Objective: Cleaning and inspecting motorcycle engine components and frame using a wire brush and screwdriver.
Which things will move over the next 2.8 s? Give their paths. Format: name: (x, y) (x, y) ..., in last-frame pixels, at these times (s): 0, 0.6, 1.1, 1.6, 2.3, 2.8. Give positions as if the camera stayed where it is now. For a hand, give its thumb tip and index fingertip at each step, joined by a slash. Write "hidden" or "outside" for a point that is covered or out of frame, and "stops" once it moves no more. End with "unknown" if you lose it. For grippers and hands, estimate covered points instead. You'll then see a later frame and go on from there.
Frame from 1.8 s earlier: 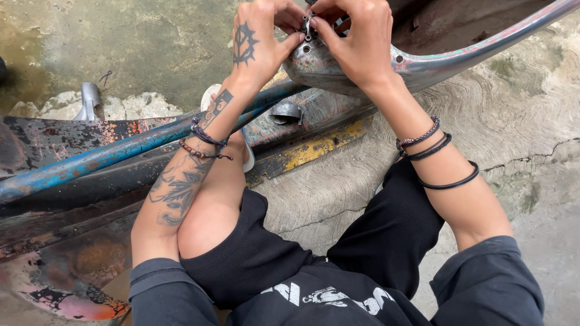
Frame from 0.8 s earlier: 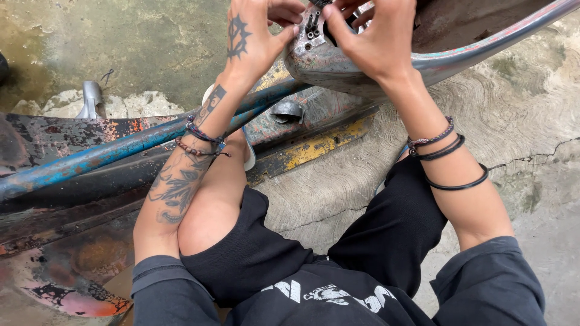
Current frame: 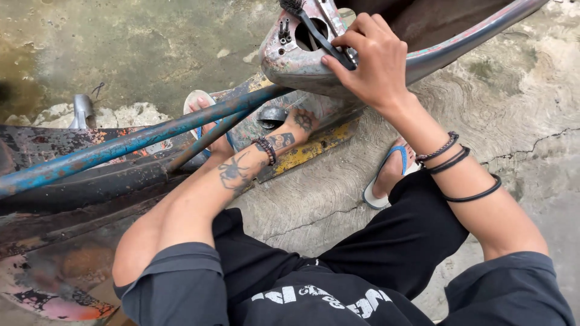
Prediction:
black-handled wire brush: (321, 38) (419, 10) (493, 34) (494, 52) (431, 56) (289, 233)
left hand: (308, 129)/(308, 126) (275, 120)/(285, 103) (280, 123)/(282, 102) (285, 122)/(289, 102) (458, 90)/(474, 64) (310, 229)/(345, 190)
right hand: (329, 54)/(338, 46) (431, 28)/(434, 26) (500, 35)/(492, 35) (509, 40)/(486, 43) (423, 106)/(427, 89) (450, 118)/(447, 112)

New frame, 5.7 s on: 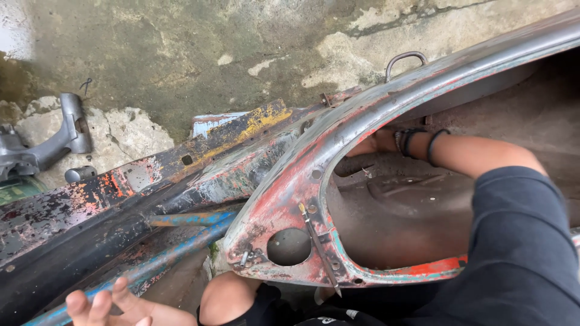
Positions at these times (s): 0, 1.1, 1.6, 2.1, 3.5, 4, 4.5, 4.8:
black-handled wire brush: hidden (189, 236) (226, 158) (225, 153) (220, 146) (373, 118) (491, 142) (471, 145)
grey metal gear selector with spring and disc: hidden (278, 149) (278, 149) (278, 149) (278, 149) (278, 149) (278, 149) (290, 147)
small dark bolt: hidden hidden (277, 80) (274, 75) (274, 72) (296, 79) stops
left hand: (124, 299)/(105, 303) (177, 233)/(235, 209) (225, 148)/(264, 147) (219, 143)/(259, 141) (216, 135)/(254, 134) (383, 115)/(411, 71) (281, 150)/(293, 126) (280, 147)/(286, 130)
right hand: (356, 129)/(350, 127) (307, 131)/(302, 125) (296, 78)/(289, 65) (292, 73)/(280, 64) (292, 69)/(282, 55) (372, 157)/(370, 133) (500, 136)/(477, 143) (471, 142)/(454, 142)

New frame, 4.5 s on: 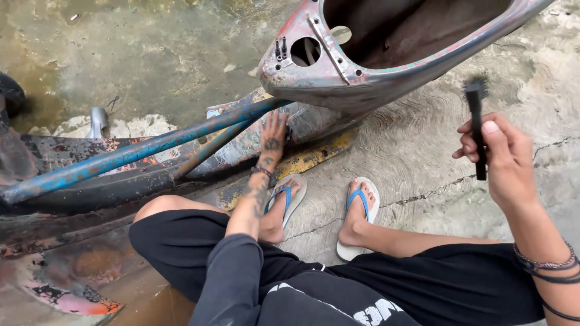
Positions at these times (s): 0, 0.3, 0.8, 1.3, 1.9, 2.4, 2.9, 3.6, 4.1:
black-handled wire brush: (477, 129) (458, 131) (423, 118) (471, 178) (465, 145) (463, 164) (496, 155) (447, 165) (493, 153)
grey metal gear selector with spring and disc: (285, 132) (283, 130) (383, 176) (472, 306) (458, 134) (451, 124) (434, 138) (430, 139) (432, 153)
left hand: (273, 136)/(286, 111) (272, 133)/(279, 116) (376, 149)/(382, 131) (354, 145)/(400, 120) (363, 145)/(384, 126) (361, 146)/(385, 131) (357, 147)/(386, 133) (359, 148)/(383, 136) (369, 156)/(397, 144)
right hand: (486, 124)/(464, 130) (459, 128)/(443, 128) (431, 105)/(422, 125) (415, 212)/(444, 168) (398, 176)/(437, 159) (375, 206)/(419, 185) (398, 183)/(442, 176) (377, 216)/(408, 186) (422, 177)/(453, 159)

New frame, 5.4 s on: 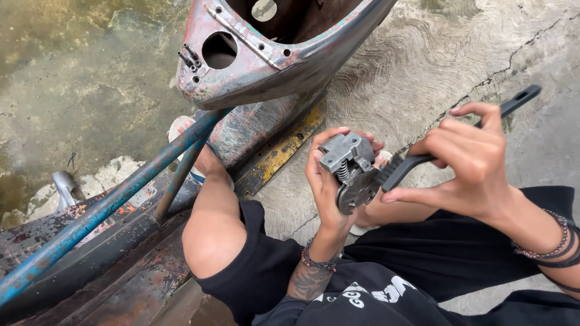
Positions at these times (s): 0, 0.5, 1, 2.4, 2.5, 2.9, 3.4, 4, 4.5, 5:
black-handled wire brush: (458, 138) (436, 160) (442, 135) (425, 155) (446, 137) (446, 136) (425, 142) (418, 157) (442, 124) (422, 150)
grey metal gear selector with spring and disc: (351, 170) (358, 173) (350, 171) (342, 175) (342, 177) (338, 181) (335, 176) stops
left hand: (322, 154)/(346, 130) (326, 156)/(353, 135) (318, 155)/(344, 134) (308, 163)/(332, 137) (309, 166)/(333, 139) (306, 170)/(329, 142) (301, 164)/(325, 138) (310, 167)/(331, 140) (310, 163)/(333, 137) (304, 161)/(328, 136)
right hand: (382, 187)/(411, 164) (358, 223)/(392, 190) (363, 203)/(394, 164) (355, 221)/(381, 186) (365, 202)/(401, 168) (363, 206)/(399, 170) (343, 215)/(381, 182) (347, 237)/(378, 194) (366, 190)/(398, 154) (354, 220)/(376, 178)

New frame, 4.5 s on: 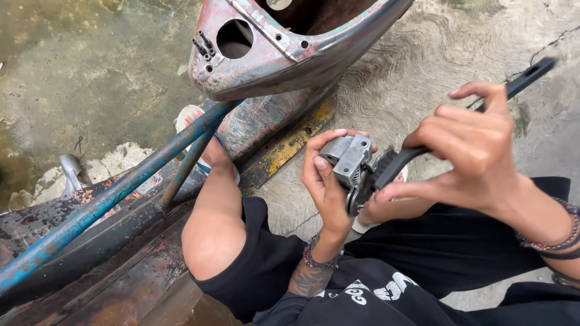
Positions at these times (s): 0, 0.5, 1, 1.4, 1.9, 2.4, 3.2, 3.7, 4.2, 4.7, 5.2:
black-handled wire brush: (458, 124) (435, 150) (483, 112) (447, 140) (420, 162) (441, 138) (433, 128) (421, 150) (430, 150) (412, 160) (407, 173)
grey metal gear selector with spring and disc: (351, 169) (347, 171) (340, 174) (333, 173) (342, 172) (349, 172) (344, 146) (355, 146) (346, 151) (347, 166) (345, 171)
left hand: (319, 159)/(343, 133) (313, 157)/(339, 133) (308, 161)/(333, 133) (299, 156)/(327, 130) (309, 163)/(330, 135) (319, 162)/(344, 136) (315, 152)/(335, 109) (356, 167)/(338, 106) (356, 177)/(317, 118) (312, 179)/(327, 143) (309, 172)/(325, 142)
right hand: (375, 188)/(410, 153) (361, 218)/(386, 177) (390, 172)/(428, 145) (368, 208)/(395, 171) (356, 236)/(382, 195) (373, 200)/(400, 166) (414, 133)/(417, 118) (407, 158)/(405, 145) (385, 206)/(389, 138) (370, 210)/(373, 147) (367, 209)/(371, 149)

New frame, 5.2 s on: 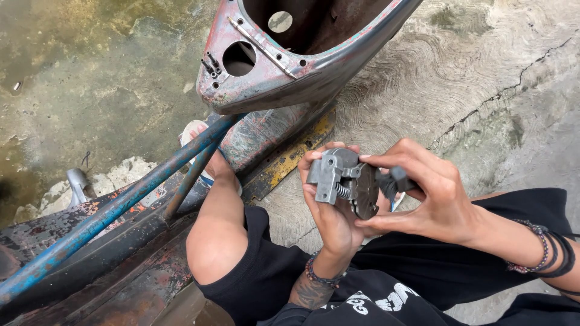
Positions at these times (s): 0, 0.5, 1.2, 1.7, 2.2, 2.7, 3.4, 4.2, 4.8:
black-handled wire brush: (401, 184) (405, 172) (403, 184) (403, 168) (406, 175) (395, 176) (398, 167) (415, 186) (447, 141)
grey metal gear selector with spring and disc: (343, 182) (344, 189) (348, 189) (347, 183) (348, 183) (347, 184) (345, 187) (354, 193) (347, 177)
left hand: (308, 183)/(323, 155) (310, 209)/(321, 173) (307, 193)/(323, 165) (299, 187)/(320, 160) (301, 184)/(321, 161) (304, 186)/(318, 164) (294, 198)/(310, 166) (307, 189)/(326, 160) (337, 193)/(337, 139)
right hand: (365, 219)/(367, 161) (367, 225)/(365, 165) (369, 230)/(375, 170) (364, 223)/(362, 160) (367, 225)/(378, 175) (367, 223)/(374, 172) (359, 222)/(368, 168) (364, 231)/(378, 176) (467, 142)/(452, 128)

